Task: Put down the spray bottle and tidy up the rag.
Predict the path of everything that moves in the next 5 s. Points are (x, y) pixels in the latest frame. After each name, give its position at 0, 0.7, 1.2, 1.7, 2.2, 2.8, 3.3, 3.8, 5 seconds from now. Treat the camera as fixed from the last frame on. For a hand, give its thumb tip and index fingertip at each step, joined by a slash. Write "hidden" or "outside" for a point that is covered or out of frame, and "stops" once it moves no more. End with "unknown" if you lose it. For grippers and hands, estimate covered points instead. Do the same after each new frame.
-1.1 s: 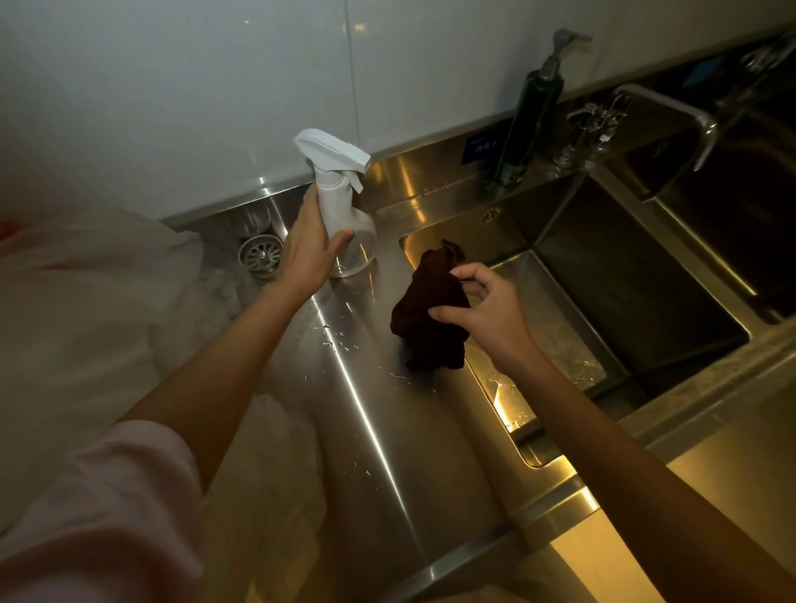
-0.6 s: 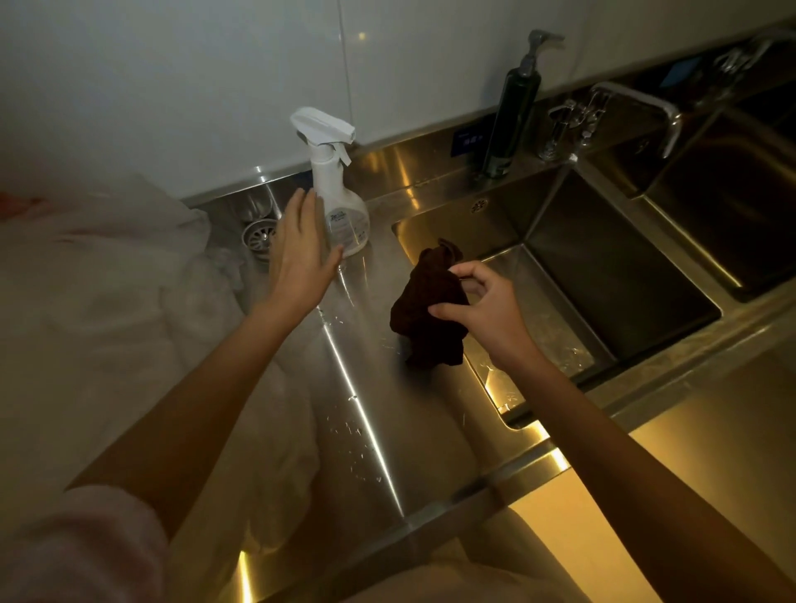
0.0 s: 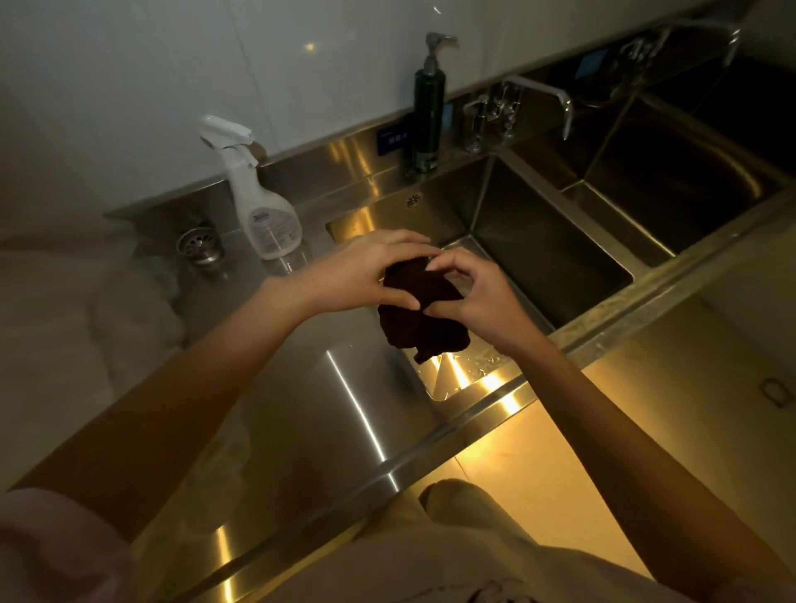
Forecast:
dark brown rag: (422, 308) (476, 307) (460, 289) (476, 267) (484, 286) (475, 274) (457, 280) (473, 305) (440, 310)
left hand: (418, 302)/(440, 249) (464, 294)/(471, 275) (452, 277)/(450, 257) (465, 296)/(443, 243) (489, 225)/(493, 254) (472, 246)/(502, 199) (445, 272)/(460, 205) (455, 293)/(467, 251) (440, 282)/(439, 267)
right hand: (422, 308)/(422, 274) (486, 314)/(496, 257) (493, 272)/(484, 273) (497, 235)/(502, 218) (520, 257)/(516, 252) (485, 286)/(542, 236) (491, 253)/(485, 238) (479, 259)/(467, 251) (478, 298)/(474, 290)

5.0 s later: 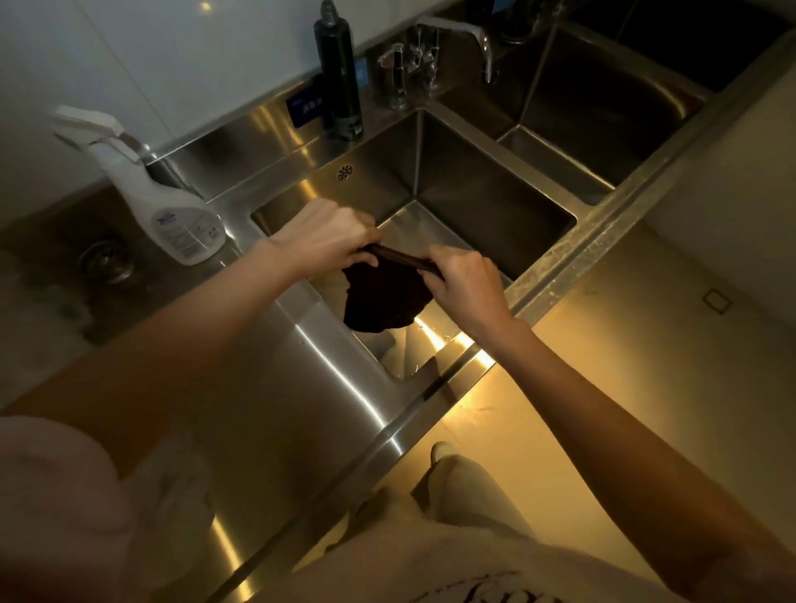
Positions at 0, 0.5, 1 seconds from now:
dark brown rag: (386, 288) (353, 366) (337, 384)
left hand: (379, 258)/(377, 242) (326, 334)/(335, 324) (284, 387)/(298, 381)
right hand: (422, 268)/(417, 260) (370, 375)/(369, 352) (321, 430)/(325, 411)

